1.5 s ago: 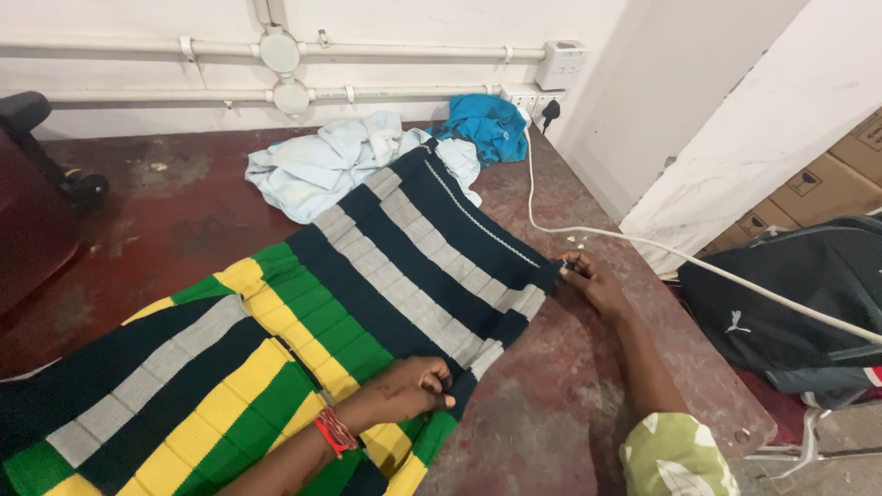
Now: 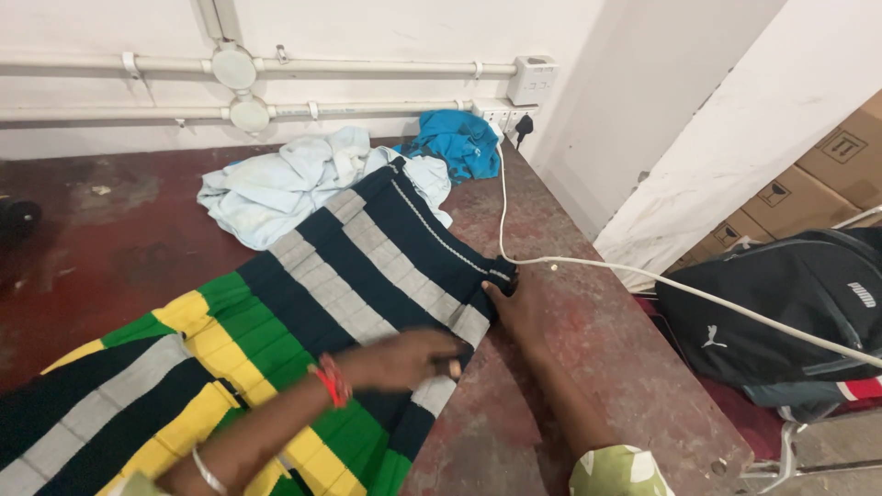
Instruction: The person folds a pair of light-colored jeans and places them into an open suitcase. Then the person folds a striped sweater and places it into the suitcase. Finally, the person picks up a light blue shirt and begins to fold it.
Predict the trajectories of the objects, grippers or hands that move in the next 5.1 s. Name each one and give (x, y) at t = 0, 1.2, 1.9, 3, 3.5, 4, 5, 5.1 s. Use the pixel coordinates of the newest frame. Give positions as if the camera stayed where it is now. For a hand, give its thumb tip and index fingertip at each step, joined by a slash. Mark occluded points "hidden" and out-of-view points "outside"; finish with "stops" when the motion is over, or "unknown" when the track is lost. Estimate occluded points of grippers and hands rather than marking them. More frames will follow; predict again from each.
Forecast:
striped knit sweater: (269, 351) (286, 319) (332, 353) (209, 458) (194, 477) (193, 484) (200, 494) (172, 491)
left hand: (453, 375)/(461, 350) (393, 175)/(391, 167) (390, 188)/(397, 164) (227, 270)/(238, 242) (208, 278)/(220, 257) (194, 312)/(196, 290) (245, 371)/(253, 343) (339, 437)/(328, 424)
right hand: (485, 283)/(504, 264) (486, 285)/(502, 261) (484, 282)/(506, 243) (396, 432)/(355, 407) (379, 462)/(338, 437) (381, 475)/(335, 456) outside/(362, 466) (427, 449)/(391, 421)

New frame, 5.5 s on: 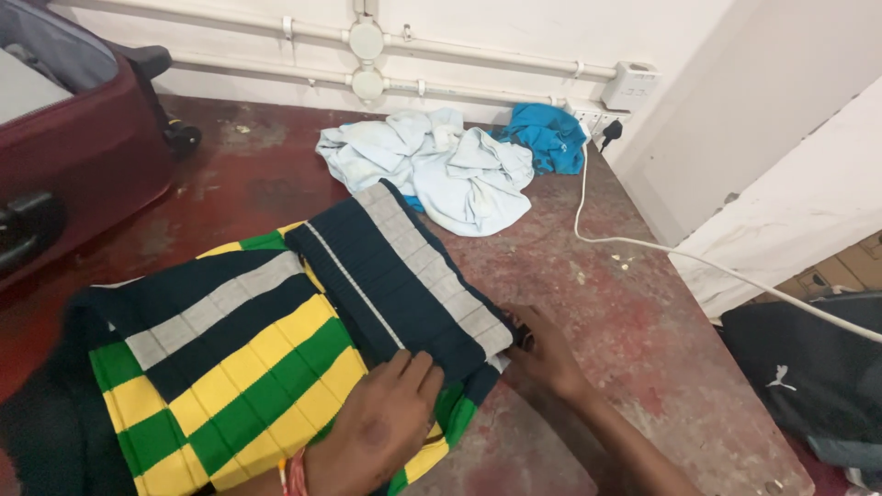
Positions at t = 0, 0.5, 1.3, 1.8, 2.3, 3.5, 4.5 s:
striped knit sweater: (283, 351) (282, 351) (276, 355) (274, 346) (318, 345) (404, 284) (368, 294)
left hand: (424, 422)/(428, 392) (429, 447)/(434, 415) (424, 454)/(433, 426) (433, 466)/(438, 433) (387, 206)/(402, 177) (347, 133)/(348, 111) (214, 268)/(231, 245)
right hand: (503, 346)/(501, 305) (501, 342)/(498, 308) (493, 333)/(491, 316) (521, 345)/(498, 304) (488, 330)/(499, 314) (511, 182)/(521, 159) (461, 369)/(448, 333)

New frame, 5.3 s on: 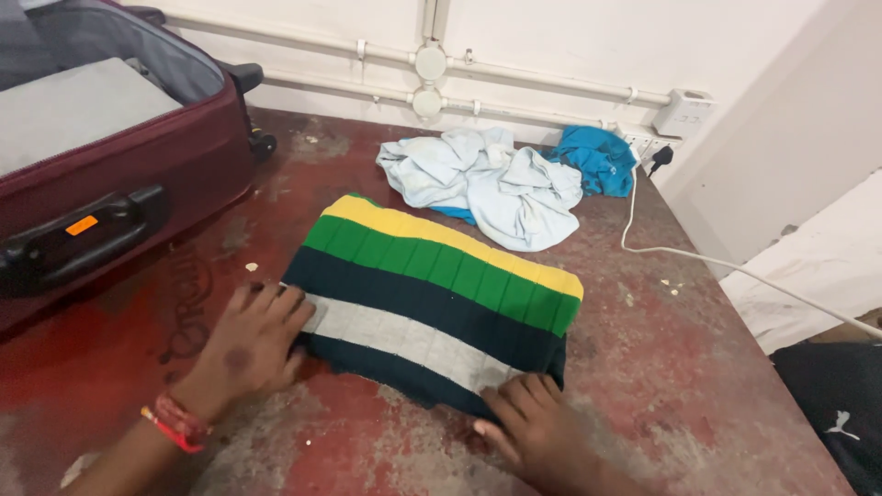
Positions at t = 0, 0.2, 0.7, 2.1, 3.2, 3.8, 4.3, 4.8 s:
striped knit sweater: (430, 303) (437, 299) (428, 303) (426, 307) (434, 330) (440, 323) (436, 322) (439, 314)
left hand: (302, 348)/(315, 303) (373, 268)/(363, 256) (401, 219)/(379, 188) (328, 248)/(332, 242) (277, 375)/(302, 347) (333, 265)/(315, 254) (315, 248)/(302, 245) (310, 240)/(304, 252)
right hand: (478, 427)/(483, 394) (474, 345)/(481, 322) (489, 268)/(533, 232) (563, 308)/(556, 295) (603, 348)/(583, 328) (528, 248)/(534, 254) (551, 243)/(547, 249) (560, 257)/(554, 257)

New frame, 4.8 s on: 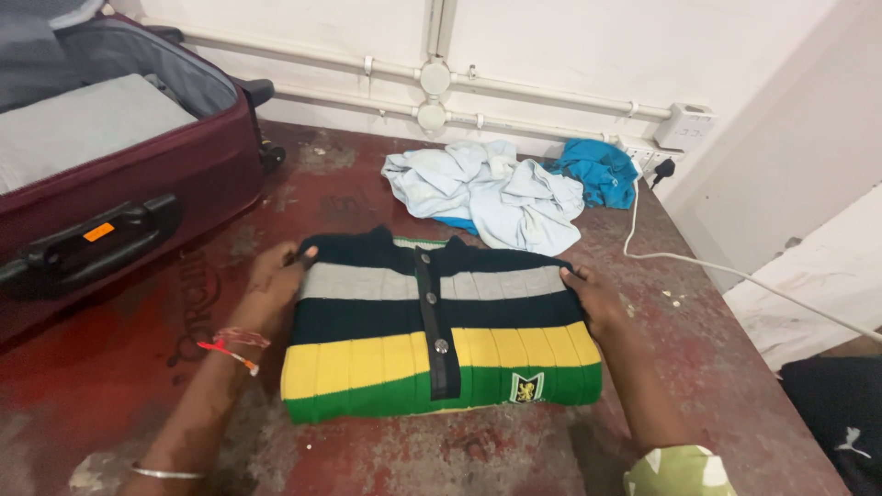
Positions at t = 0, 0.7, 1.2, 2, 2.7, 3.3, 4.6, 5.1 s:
left hand: (316, 253)/(310, 265) (396, 250)/(364, 210) (433, 297)/(403, 262) (442, 373)/(439, 324) (342, 274)/(331, 279) (329, 253)/(337, 250) (375, 285)/(328, 246) (331, 270)/(295, 268)
right hand: (562, 273)/(557, 274) (500, 263)/(513, 245) (454, 291)/(474, 256) (451, 381)/(457, 329) (580, 339)/(576, 338) (556, 299)/(554, 289) (498, 302)/(525, 265) (523, 280)/(538, 272)

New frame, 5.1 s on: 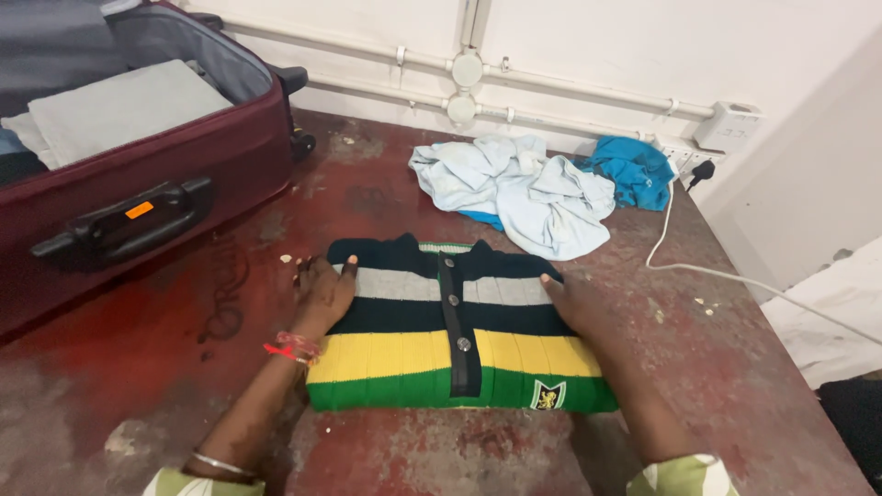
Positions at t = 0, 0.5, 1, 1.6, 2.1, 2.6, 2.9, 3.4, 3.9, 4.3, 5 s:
striped knit sweater: (455, 328) (464, 328) (460, 337) (381, 215) (117, 33) outside outside outside outside outside outside
left hand: (353, 260)/(318, 256) (372, 266)/(360, 247) (373, 275)/(360, 252) (278, 205)/(252, 147) outside outside outside outside outside outside outside
right hand: (545, 277)/(560, 271) (542, 281)/(545, 273) (568, 316)/(552, 278) (515, 221)/(519, 184) (352, 35)/outside outside (129, 3)/outside (81, 25)/(95, 2) (113, 96)/(136, 80) (121, 84)/(105, 24) (121, 112)/(139, 89)

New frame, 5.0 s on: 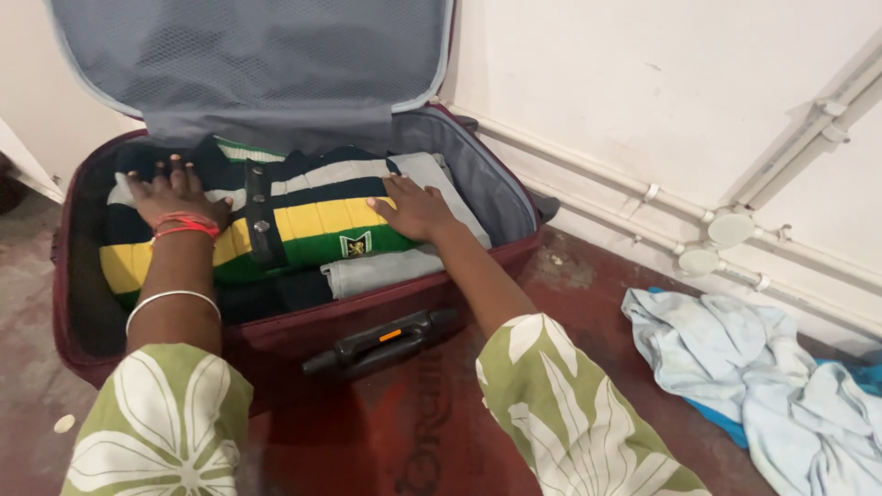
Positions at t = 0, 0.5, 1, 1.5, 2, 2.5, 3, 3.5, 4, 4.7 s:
striped knit sweater: (262, 218) (266, 220) (262, 218) (276, 217) (240, 215) (251, 208) (431, 223) stops
light blue shirt: (758, 386) (758, 386) (758, 386) (758, 386) (758, 386) (758, 386) (773, 406) (783, 401) (801, 403) (788, 404)
left hand: (228, 200)/(188, 162) (221, 206)/(177, 187) (212, 207)/(158, 192) (281, 208)/(260, 180) (338, 257)/(322, 212) (339, 240)/(313, 200) (503, 257)/(506, 250) (708, 450)/(715, 440) (702, 447)/(707, 417) (684, 436)/(694, 401)
right hand: (372, 203)/(389, 178) (376, 205)/(392, 180) (377, 207)/(395, 184) (379, 207)/(393, 177) (349, 229)/(339, 208) (436, 279)/(435, 243) (710, 403)/(717, 387) (717, 429)/(723, 417) (749, 421)/(757, 414) (758, 428)/(766, 419)

